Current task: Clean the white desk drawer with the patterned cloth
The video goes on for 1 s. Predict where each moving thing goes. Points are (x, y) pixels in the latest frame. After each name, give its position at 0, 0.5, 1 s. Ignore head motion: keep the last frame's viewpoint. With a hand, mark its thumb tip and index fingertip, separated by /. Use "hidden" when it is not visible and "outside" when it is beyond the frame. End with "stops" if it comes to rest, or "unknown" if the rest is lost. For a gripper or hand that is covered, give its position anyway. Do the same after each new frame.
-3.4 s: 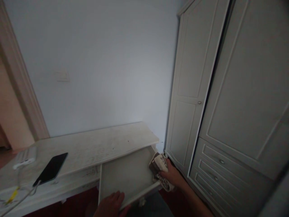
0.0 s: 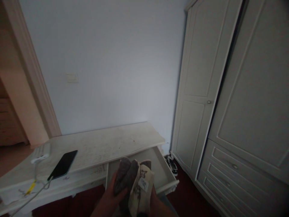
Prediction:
patterned gray and cream cloth: (134, 185) (128, 187) (126, 189)
left hand: (126, 185)/(123, 169) (113, 186)/(115, 176) (120, 175)/(116, 170)

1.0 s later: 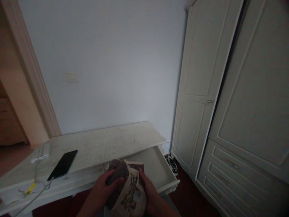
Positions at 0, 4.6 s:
patterned gray and cream cloth: (126, 188) (99, 183)
white desk drawer: (144, 169) (137, 179)
left hand: (121, 175)/(117, 170) (104, 173)/(102, 172)
right hand: (139, 168)/(126, 174) (134, 210)/(144, 200)

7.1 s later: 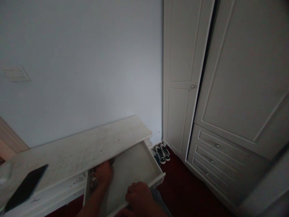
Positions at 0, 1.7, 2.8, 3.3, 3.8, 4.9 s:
patterned gray and cream cloth: hidden (148, 173) (119, 206) (132, 197) (120, 195) (130, 190)

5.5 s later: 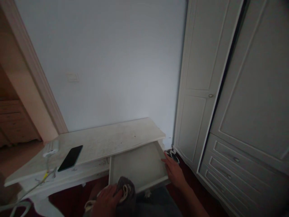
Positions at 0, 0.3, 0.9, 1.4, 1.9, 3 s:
patterned gray and cream cloth: (124, 193) (140, 184) (134, 186) (142, 177) (136, 185) (118, 179)
white desk drawer: (138, 168) (137, 167) (137, 167) (137, 166) (138, 167) (135, 160)
left hand: (110, 208)/(122, 190) (134, 191)/(141, 178) (123, 197)/(132, 180) (141, 182)/(147, 175) (127, 189)/(136, 178) (120, 190)/(128, 190)
right hand: (166, 165)/(161, 161) (167, 165)/(161, 162) (167, 165)/(161, 160) (167, 165)/(162, 163) (167, 165)/(163, 162) (157, 150)/(157, 151)

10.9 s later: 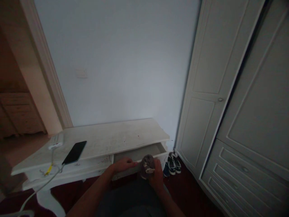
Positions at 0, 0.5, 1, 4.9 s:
patterned gray and cream cloth: (150, 165) (148, 166) (167, 151) hidden

